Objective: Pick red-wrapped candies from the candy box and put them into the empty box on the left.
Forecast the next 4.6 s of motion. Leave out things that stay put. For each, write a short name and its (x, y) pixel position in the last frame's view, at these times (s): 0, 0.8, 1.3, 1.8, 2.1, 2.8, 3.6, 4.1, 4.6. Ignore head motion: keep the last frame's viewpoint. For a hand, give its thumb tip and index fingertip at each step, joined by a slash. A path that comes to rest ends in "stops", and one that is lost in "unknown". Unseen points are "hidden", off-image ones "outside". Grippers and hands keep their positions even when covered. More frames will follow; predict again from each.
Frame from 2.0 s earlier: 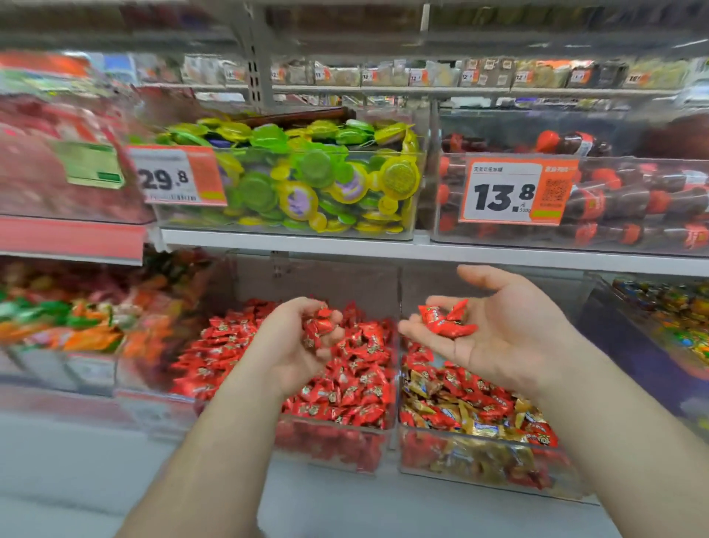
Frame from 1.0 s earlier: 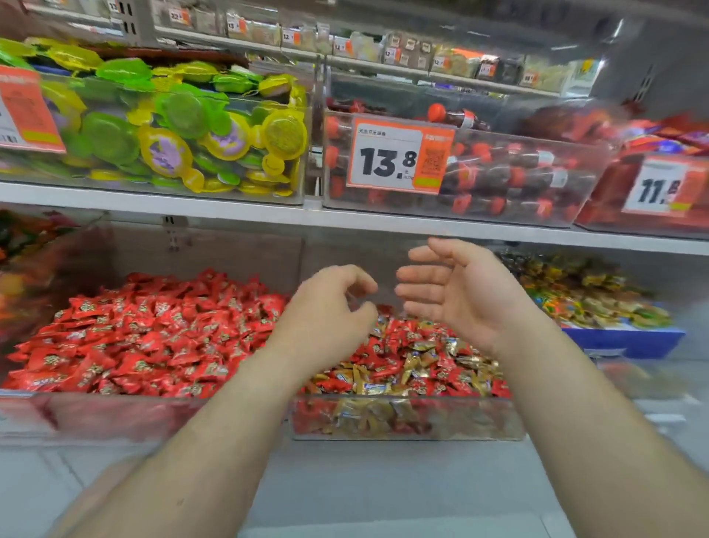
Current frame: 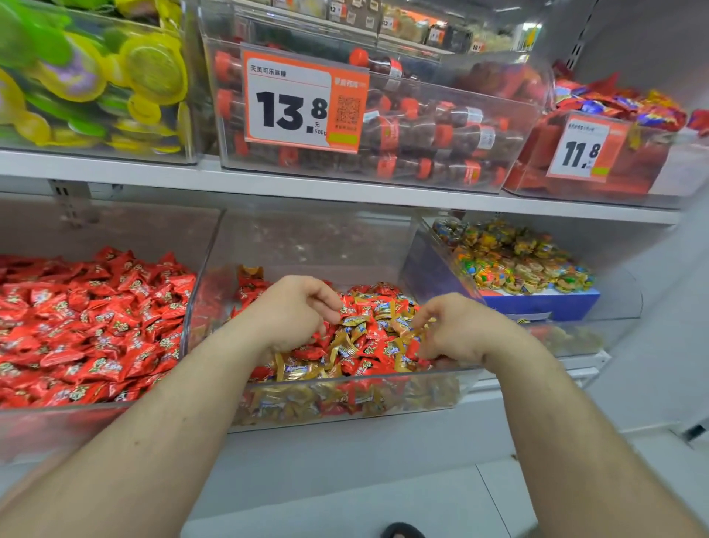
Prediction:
bunch of red-wrapped candies: hidden hidden hidden (336, 299) (267, 282) (13, 313) hidden hidden hidden
bunch of red-wrapped candies: hidden hidden (436, 301) (404, 311) (384, 317) (111, 295) hidden hidden hidden
left hand: (305, 320)/(338, 311) (341, 314)/(331, 319) (357, 307)/(337, 315) (343, 303)/(324, 311) (278, 256)/(279, 267) outside/(23, 279) (74, 238)/(109, 225) (331, 342)/(337, 340) (343, 364)/(346, 352)
right hand: (418, 357)/(414, 334) (419, 351)/(406, 341) (424, 279)/(412, 285) (369, 369)/(391, 356) (353, 280)/(365, 297) (62, 278)/(75, 288) (185, 217)/(153, 249) (360, 307)/(383, 331) (393, 372)/(403, 369)

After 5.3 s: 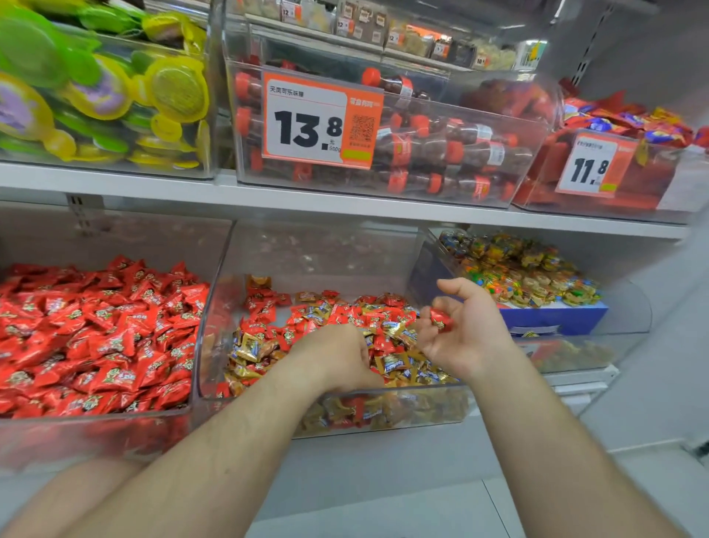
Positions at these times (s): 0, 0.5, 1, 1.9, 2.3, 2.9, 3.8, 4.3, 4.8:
bunch of red-wrapped candies: hidden hidden (304, 311) (281, 292) (270, 283) (24, 311) hidden hidden hidden
bunch of red-wrapped candies: (440, 319) (421, 316) (404, 313) (411, 333) (415, 343) (194, 290) hidden hidden hidden
left hand: (379, 380)/(359, 379) (359, 312)/(347, 322) (316, 281)/(320, 286) (317, 341)/(309, 342) (277, 261)/(276, 277) (31, 291)/(47, 290) (140, 256)/(145, 246) (269, 382)/(276, 365) (281, 345)/(285, 344)
right hand: (431, 287)/(436, 307) (388, 341)/(388, 331) (391, 299)/(389, 308) (398, 349)/(392, 357) (384, 319)/(392, 330) (163, 285)/(168, 302) (237, 235)/(216, 255) (380, 332)/(386, 345) (366, 350)/(373, 348)

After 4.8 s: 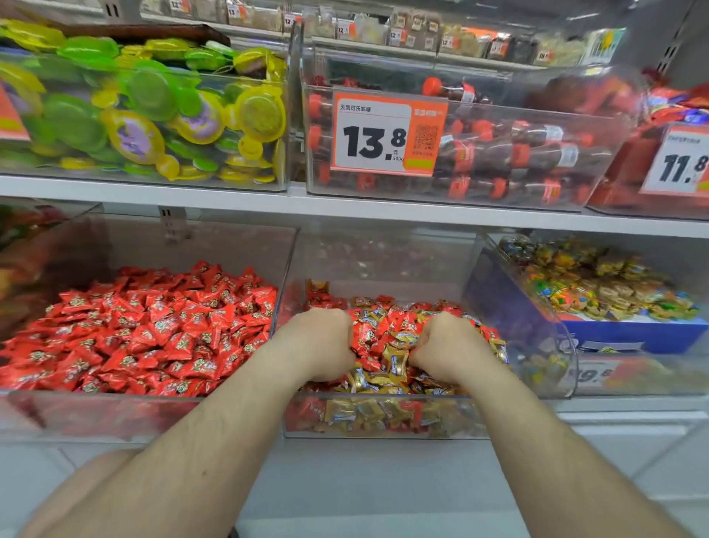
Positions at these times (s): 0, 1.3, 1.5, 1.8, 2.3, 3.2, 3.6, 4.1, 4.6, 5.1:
bunch of red-wrapped candies: hidden (368, 311) (371, 314) (363, 308) (348, 295) hidden hidden hidden hidden hidden
bunch of red-wrapped candies: hidden (460, 321) (498, 324) (448, 317) (427, 319) (219, 264) hidden hidden hidden hidden
left hand: (341, 346)/(344, 346) (373, 292)/(386, 289) (392, 286)/(384, 298) (372, 348)/(366, 348) (363, 277)/(366, 284) (137, 284)/(152, 261) (127, 290)/(143, 256) (348, 294)/(367, 277) (348, 339)/(354, 303) (347, 338)/(367, 316)
right hand: (422, 356)/(430, 355) (449, 292)/(450, 311) (476, 289)/(488, 312) (440, 330)/(425, 305) (410, 324)/(413, 326) (203, 236)/(211, 252) (217, 242)/(220, 270) (416, 259)/(392, 289) (382, 278)/(392, 296) (369, 300)/(388, 353)

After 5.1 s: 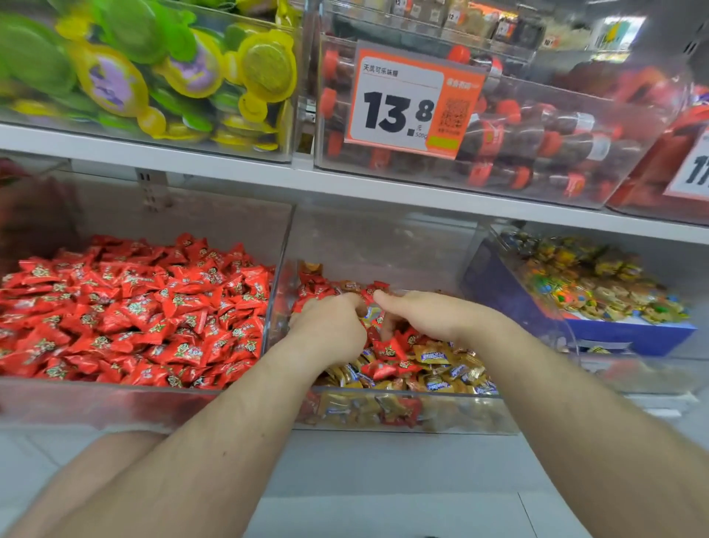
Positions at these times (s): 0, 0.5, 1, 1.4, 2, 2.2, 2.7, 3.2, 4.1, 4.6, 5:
bunch of red-wrapped candies: hidden hidden hidden (366, 296) (370, 296) (371, 295) (374, 294) (330, 283) (222, 256) (95, 271) hidden
bunch of red-wrapped candies: hidden hidden hidden (463, 317) (473, 320) (477, 321) (485, 324) (456, 318) (396, 305) (208, 252) hidden
left hand: (344, 327)/(366, 304) (365, 324)/(395, 308) (365, 330)/(370, 317) (367, 310)/(370, 287) (386, 303)/(387, 301) (384, 341)/(382, 314) (386, 274)/(390, 278) (420, 362)/(377, 354) (232, 223)/(238, 244) (93, 241)/(118, 247) (65, 231)/(74, 218)
right hand: (371, 288)/(386, 344) (467, 287)/(457, 316) (399, 372)/(398, 353) (445, 318)/(459, 313) (420, 327)/(449, 336) (423, 365)/(441, 347) (460, 304)/(462, 302) (430, 293)/(429, 305) (370, 275)/(371, 288) (174, 227)/(180, 248) (195, 203)/(212, 250)

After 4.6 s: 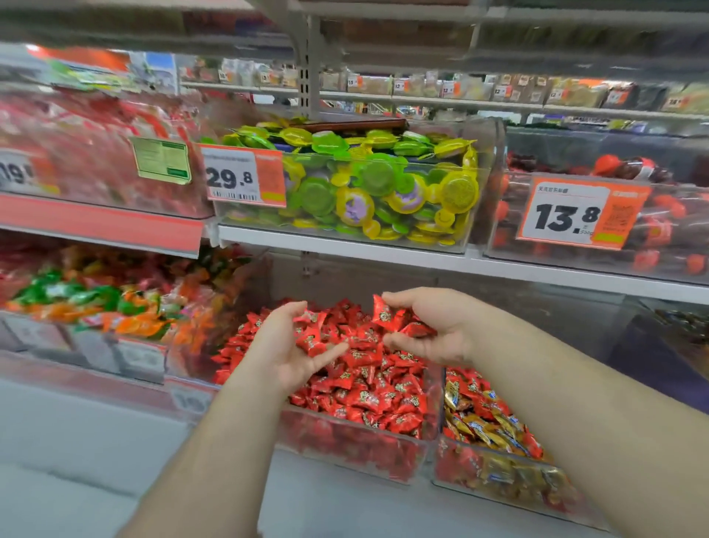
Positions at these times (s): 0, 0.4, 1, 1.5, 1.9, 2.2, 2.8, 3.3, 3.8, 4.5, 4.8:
bunch of red-wrapped candies: hidden hidden hidden hidden hidden hidden hidden (536, 360) (504, 382) (531, 381) (544, 380)
bunch of red-wrapped candies: hidden hidden hidden hidden (617, 368) (682, 387) (663, 386) (648, 386) hidden hidden hidden
left hand: (313, 306)/(321, 310) (303, 299)/(300, 289) (515, 381)/(537, 385) (474, 410)/(488, 402) (488, 387)/(510, 391) (564, 420)/(554, 411) (490, 407)/(493, 411) (535, 361)/(535, 359) (521, 362)/(530, 352) (543, 438)/(537, 430) (542, 439)/(533, 428)
right hand: (375, 299)/(377, 315) (382, 281)/(380, 315) (553, 337)/(552, 355) (530, 436)/(533, 428) (623, 372)/(594, 354) (658, 366)/(660, 369) (638, 414)/(601, 395) (641, 379)/(601, 360) (585, 455)/(546, 435) (607, 451)/(605, 446) (593, 433)/(609, 442)

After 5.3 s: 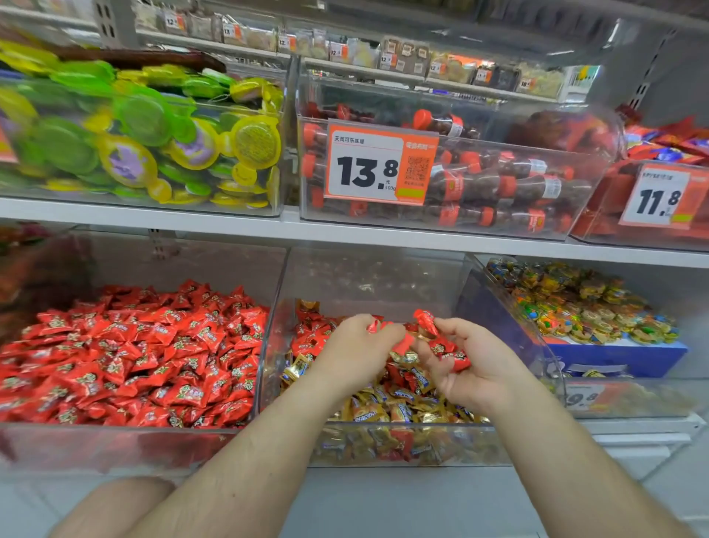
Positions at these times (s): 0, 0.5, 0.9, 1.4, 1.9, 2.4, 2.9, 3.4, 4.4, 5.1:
bunch of red-wrapped candies: (390, 337) (173, 315) (135, 312) hidden hidden hidden hidden hidden hidden hidden
bunch of red-wrapped candies: (440, 342) (362, 342) (228, 304) hidden hidden hidden hidden hidden hidden hidden
left hand: (404, 322)/(391, 342) (184, 294)/(187, 290) (103, 276)/(148, 281) (189, 353)/(171, 316) (173, 323)/(144, 281) (338, 338)/(366, 315) (328, 350)/(327, 314) (330, 339)/(311, 306) (370, 394)/(387, 374) (352, 374)/(369, 365)
right hand: (426, 325)/(414, 328) (343, 321)/(319, 309) (197, 275)/(214, 289) (195, 361)/(166, 318) (198, 339)/(207, 322) (381, 312)/(373, 326) (375, 312)/(372, 323) (325, 369)/(330, 376) (433, 380)/(458, 383) (480, 345)/(470, 324)

